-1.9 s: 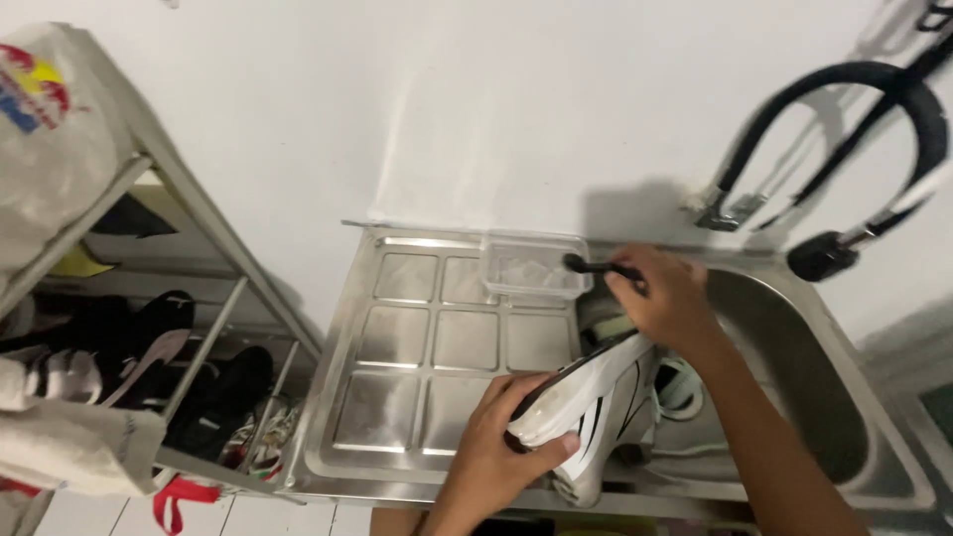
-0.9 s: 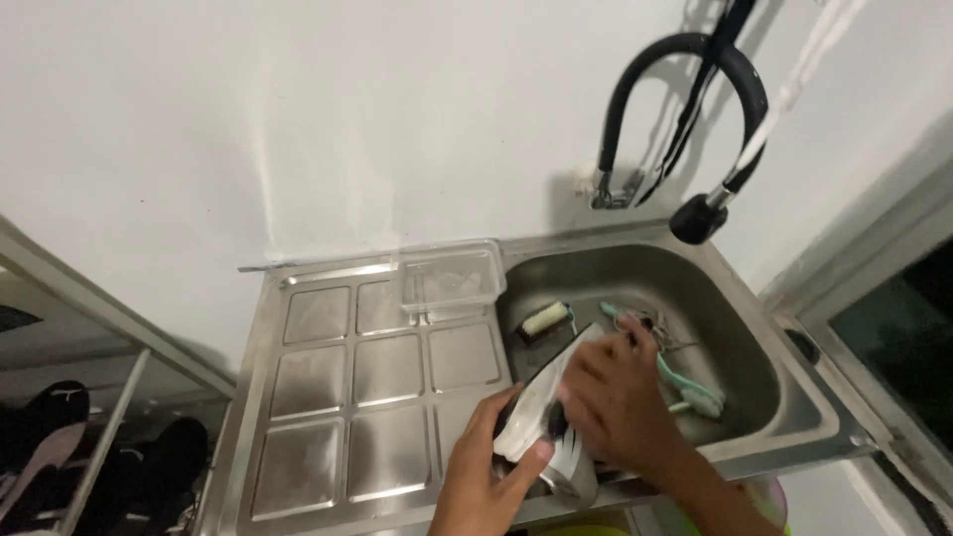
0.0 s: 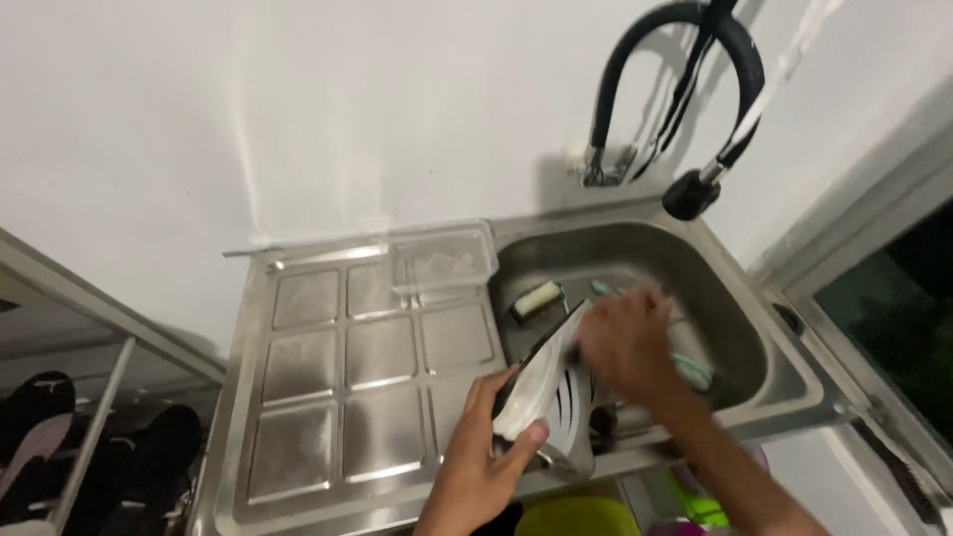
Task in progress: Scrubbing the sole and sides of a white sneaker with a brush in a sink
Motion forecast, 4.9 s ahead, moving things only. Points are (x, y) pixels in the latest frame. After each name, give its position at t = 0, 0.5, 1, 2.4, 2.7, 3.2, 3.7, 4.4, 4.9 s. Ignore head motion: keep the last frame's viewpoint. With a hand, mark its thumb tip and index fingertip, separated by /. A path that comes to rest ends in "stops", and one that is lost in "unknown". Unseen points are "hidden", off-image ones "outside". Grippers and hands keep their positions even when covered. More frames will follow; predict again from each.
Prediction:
black long-handled brush: hidden hidden hidden (570, 350) (569, 357) (571, 347) (568, 363) (563, 388) (568, 386)
right hand: (585, 342)/(585, 343) (586, 342)/(589, 345) (589, 352)/(587, 355) (576, 342)/(585, 352) (581, 348)/(581, 346) (574, 336)/(579, 344) (575, 348)/(573, 363) (571, 362)/(578, 375) (569, 371)/(581, 383)

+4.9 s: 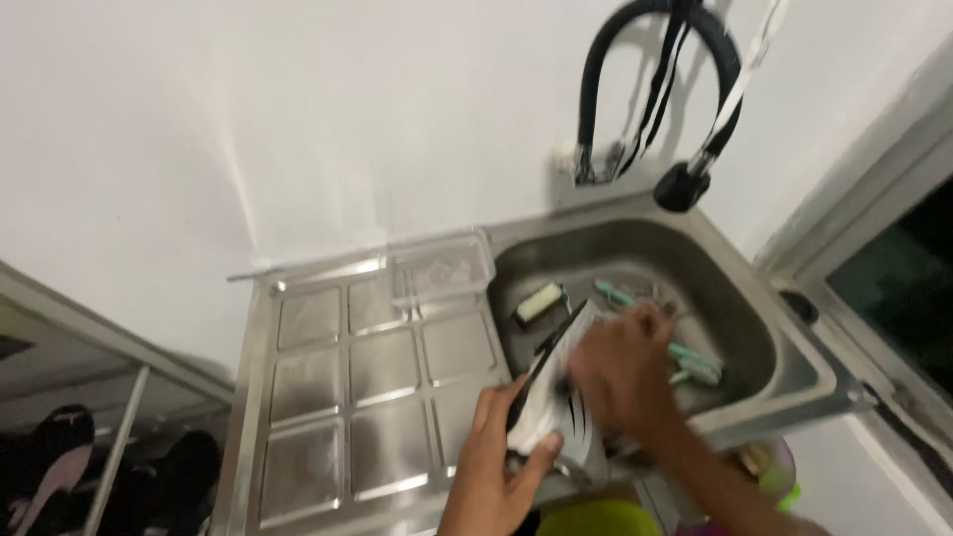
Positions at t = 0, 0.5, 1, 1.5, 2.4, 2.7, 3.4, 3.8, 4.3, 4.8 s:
black long-handled brush: (567, 383) (575, 360) (567, 361) (571, 357) (551, 362) (544, 364) (536, 394) (539, 390) (550, 374) (579, 351)
right hand: (566, 368)/(581, 379) (573, 344)/(582, 359) (564, 335)/(576, 342) (564, 336)/(580, 345) (551, 346)/(556, 355) (536, 330)/(560, 348) (536, 347)/(551, 358) (532, 349)/(546, 363) (538, 346)/(553, 358) (572, 328)/(577, 346)

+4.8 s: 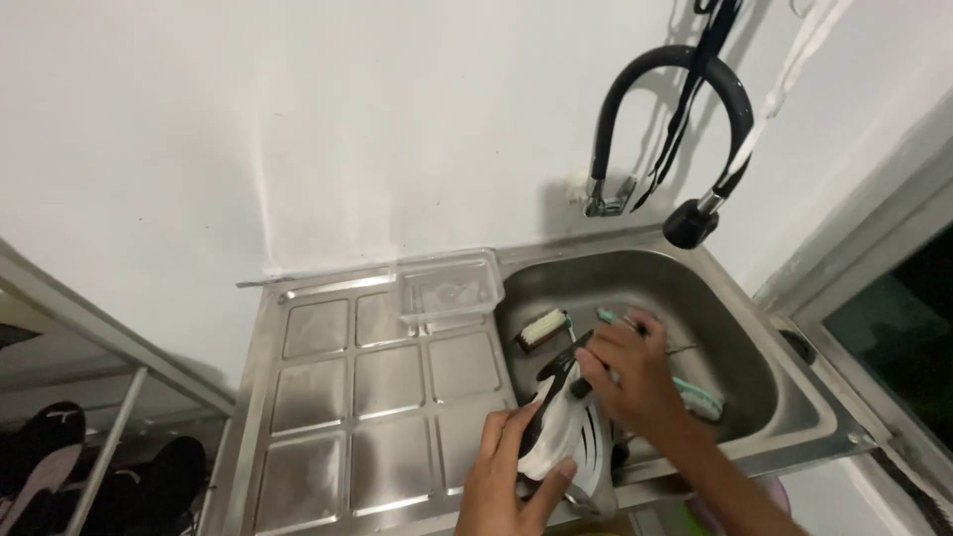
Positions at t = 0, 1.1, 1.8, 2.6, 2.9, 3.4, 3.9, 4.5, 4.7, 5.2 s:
black long-handled brush: (588, 381) (578, 391) (567, 389) (577, 386) (569, 380) (575, 384) (588, 389) (600, 385) (595, 399) (581, 435)
right hand: (582, 358)/(586, 376) (585, 376)/(596, 392) (566, 360)/(588, 386) (565, 353)/(584, 375) (561, 353)/(567, 368) (564, 362)/(582, 375) (587, 364)/(592, 383) (601, 379)/(594, 380) (602, 375)/(599, 386) (595, 404)/(585, 408)

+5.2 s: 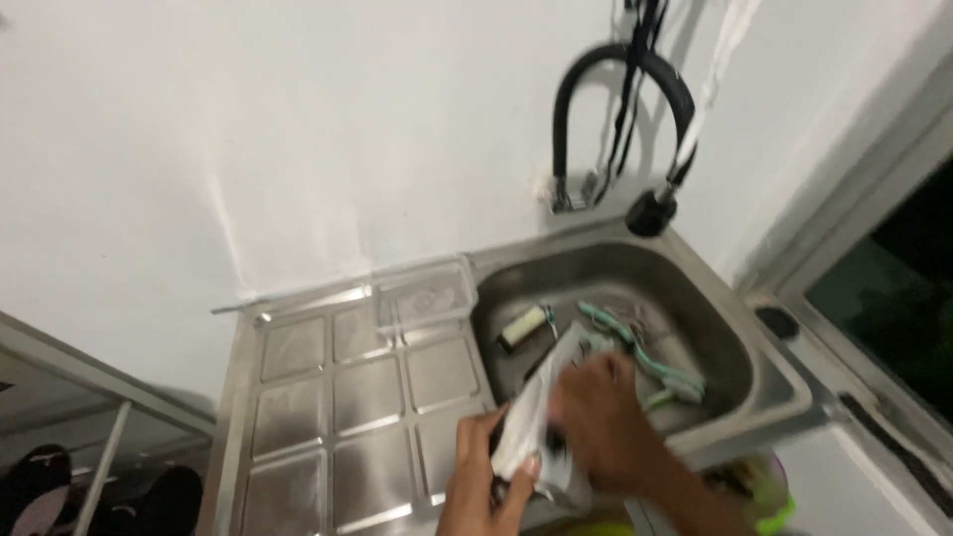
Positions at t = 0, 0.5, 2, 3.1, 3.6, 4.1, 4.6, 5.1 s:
white sneaker with black stripes: (539, 423) (539, 421) (551, 424) (517, 430) (508, 440) (501, 454) stops
black long-handled brush: (560, 433) (592, 391) (614, 335) (613, 377) (620, 347) (563, 381) (571, 355) (559, 354)
left hand: (532, 456)/(516, 404) (533, 453)/(520, 407) (523, 474)/(508, 415) (492, 498)/(470, 427) (487, 503)/(468, 432) (467, 518)/(450, 440) stops
right hand: (572, 401)/(563, 407) (564, 398)/(565, 407) (626, 328)/(615, 344) (582, 447)/(590, 352) (610, 356)/(582, 364) (569, 366)/(566, 371) (569, 343)/(557, 361) (550, 357)/(544, 380)

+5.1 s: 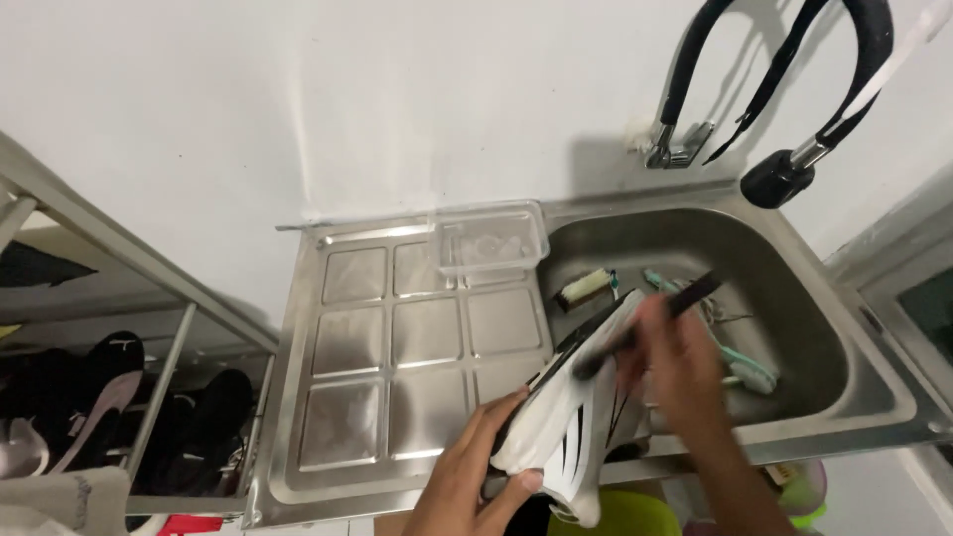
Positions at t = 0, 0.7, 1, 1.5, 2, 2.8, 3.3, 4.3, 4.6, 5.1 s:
black long-handled brush: (648, 325) (623, 372) (617, 406) (629, 381) (661, 344) (665, 323) (639, 344) (592, 391) (602, 366) (605, 392)
right hand: (638, 326)/(624, 349) (645, 342)/(628, 354) (643, 360)/(617, 388) (645, 360)/(623, 367) (666, 337)/(639, 357) (665, 319)/(643, 333) (652, 330)/(634, 343) (603, 359)/(577, 392) (609, 346)/(594, 363) (609, 362)/(587, 390)

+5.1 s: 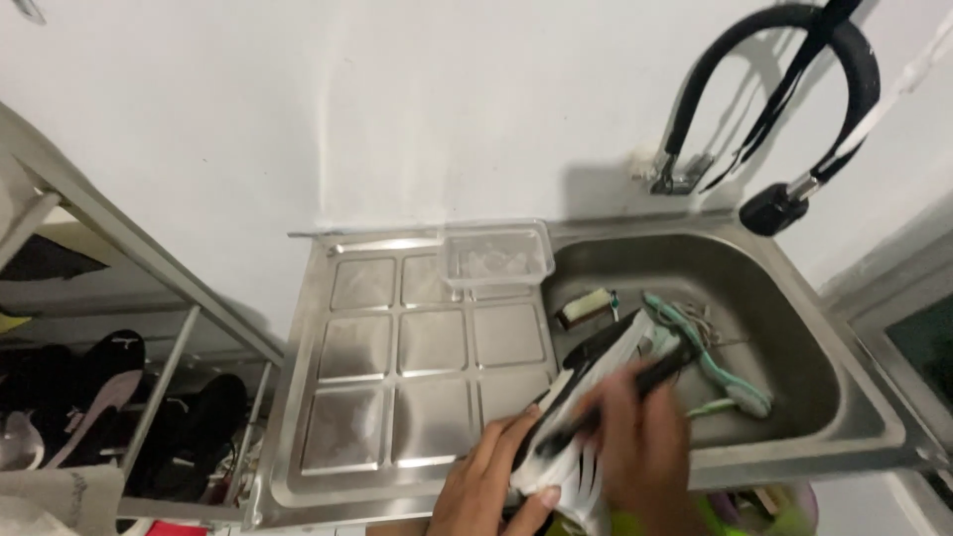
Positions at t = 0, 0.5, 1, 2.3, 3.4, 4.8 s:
black long-handled brush: (616, 400) (644, 388) (630, 405) (661, 390) (674, 344) (693, 334)
left hand: (553, 490)/(538, 407) (555, 483)/(538, 404) stops
right hand: (621, 371)/(598, 398) (651, 360)/(628, 382) (651, 368)/(632, 388) (665, 376)/(642, 384) (684, 339)/(661, 360) (698, 331)/(672, 345)

